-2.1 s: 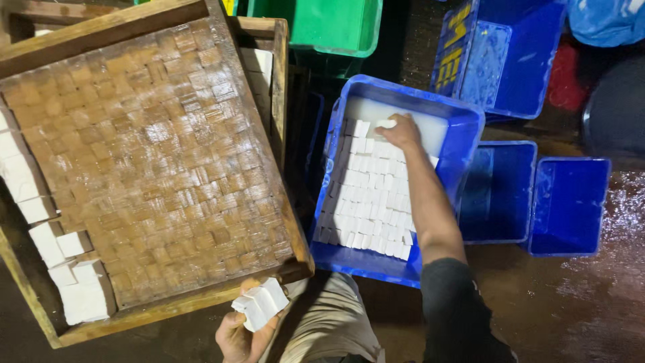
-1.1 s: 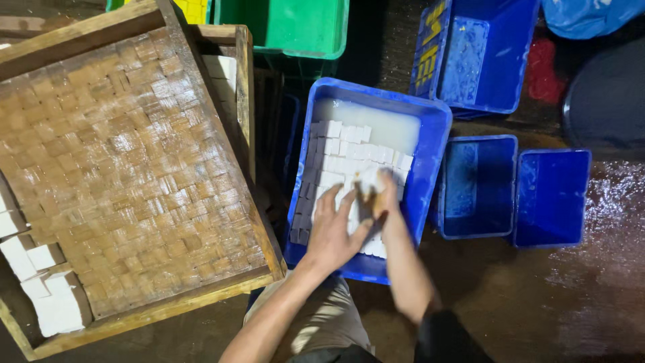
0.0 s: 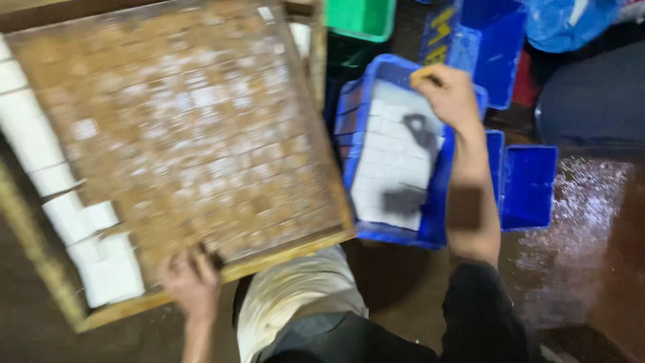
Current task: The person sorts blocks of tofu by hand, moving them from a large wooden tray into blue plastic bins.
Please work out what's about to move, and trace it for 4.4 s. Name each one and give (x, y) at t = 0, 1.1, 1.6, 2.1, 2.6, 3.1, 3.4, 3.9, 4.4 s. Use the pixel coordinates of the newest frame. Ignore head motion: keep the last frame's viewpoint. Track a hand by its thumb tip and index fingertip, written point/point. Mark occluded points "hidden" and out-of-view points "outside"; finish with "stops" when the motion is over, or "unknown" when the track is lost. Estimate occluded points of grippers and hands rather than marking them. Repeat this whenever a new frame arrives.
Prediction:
stack of white tofu blocks: (109, 237) (154, 242) (164, 253) (171, 231) (423, 156) (448, 140) (453, 141) hidden hidden
left hand: (199, 253)/(181, 244) (94, 285)/(83, 281) (107, 283)/(98, 280) (125, 285)/(117, 280) (249, 246)/(237, 241) (251, 254)/(243, 247) (255, 249)/(246, 243) (223, 246)/(215, 233) (204, 281)/(198, 277)
right hand: (421, 86)/(418, 82) (156, 248)/(153, 227) (167, 263)/(162, 236) (174, 220)/(167, 220) (429, 144)/(415, 141) (445, 134)/(458, 129) (457, 128)/(462, 129) (323, 156)/(320, 150) (130, 65)/(132, 54)

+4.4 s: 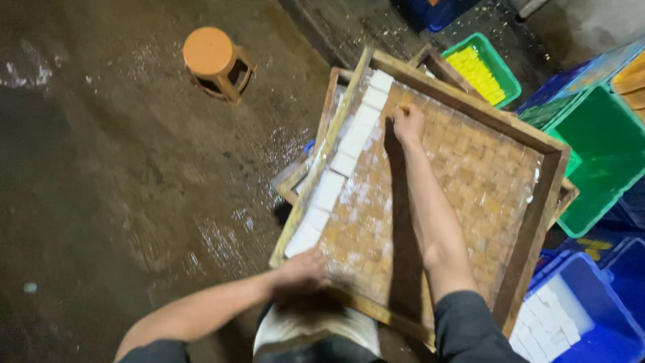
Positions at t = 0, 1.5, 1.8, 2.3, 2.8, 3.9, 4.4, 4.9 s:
stack of white tofu blocks: (331, 190) (310, 189) (323, 158) (316, 160) (262, 229) (324, 208) (448, 266) (531, 270)
stack of white tofu blocks: hidden hidden hidden (339, 144) (338, 153) (396, 185) (450, 282) (497, 290)
left hand: (324, 282)/(316, 274) (301, 185)/(305, 175) (316, 154)/(313, 140) (291, 140)/(308, 135) (268, 226)/(267, 214) (314, 188)/(330, 189) (451, 240)/(461, 243) (544, 272)/(524, 258)
right hand: (396, 108)/(399, 102) (357, 124)/(356, 102) (362, 115)/(360, 108) (343, 125)/(342, 108) (335, 154)/(333, 134) (401, 181)/(378, 171) (487, 300)/(501, 262) (558, 317)/(560, 300)

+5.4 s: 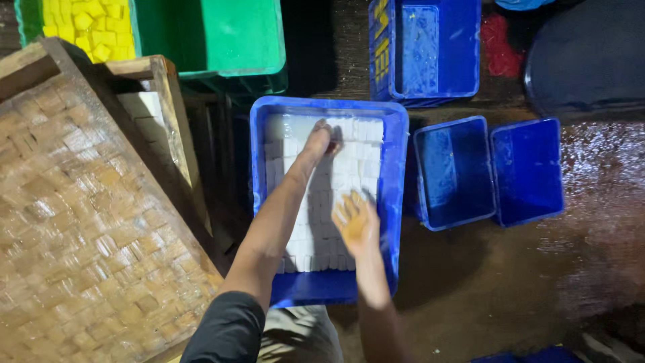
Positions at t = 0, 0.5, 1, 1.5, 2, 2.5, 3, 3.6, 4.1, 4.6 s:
stack of white tofu blocks: (333, 130) (268, 160) hidden hidden hidden hidden hidden hidden hidden hidden
stack of white tofu blocks: outside outside outside outside outside outside outside outside outside (246, 276)
stack of white tofu blocks: outside outside outside outside outside outside outside outside outside (251, 300)
left hand: (328, 125)/(330, 124) (232, 296)/(233, 287) outside outside outside outside outside outside (65, 362)/(78, 346) (255, 229)/(246, 214)
right hand: (366, 200)/(352, 192) (302, 221)/(301, 222) (37, 329)/(20, 312) (38, 349)/(12, 341) (85, 354)/(50, 347) (59, 360)/(54, 343) (74, 362)/(70, 346) outside/(70, 351) outside/(80, 349) (305, 237)/(282, 221)

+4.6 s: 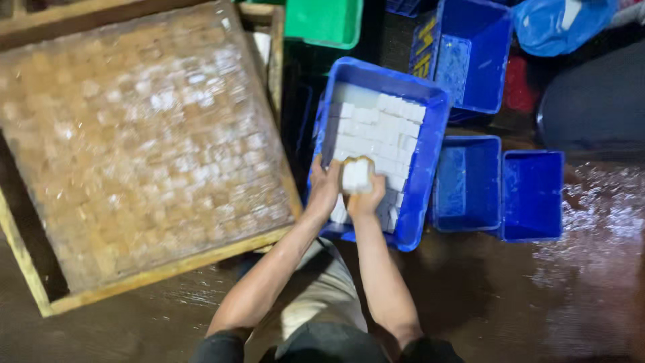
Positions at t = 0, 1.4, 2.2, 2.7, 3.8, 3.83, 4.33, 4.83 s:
wooden tray with woven bamboo base: (136, 151) (136, 151) (129, 159) (223, 246) outside outside outside hidden
left hand: (333, 161)/(320, 155) (300, 150)/(300, 134) (49, 300)/(48, 310) (53, 323)/(60, 304) (387, 354)/(384, 338) (384, 351)/(379, 336) outside (317, 349)/(311, 342)
right hand: (376, 173)/(358, 156) (333, 194)/(334, 189) (275, 186)/(283, 174) outside/(347, 352) outside outside outside outside

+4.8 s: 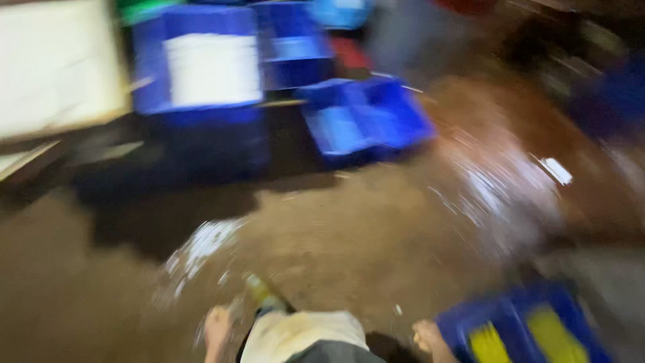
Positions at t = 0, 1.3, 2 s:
left hand: (238, 292)/(234, 291) (24, 211)/outside (43, 213)/(27, 207)
right hand: (398, 327)/(399, 327) outside outside

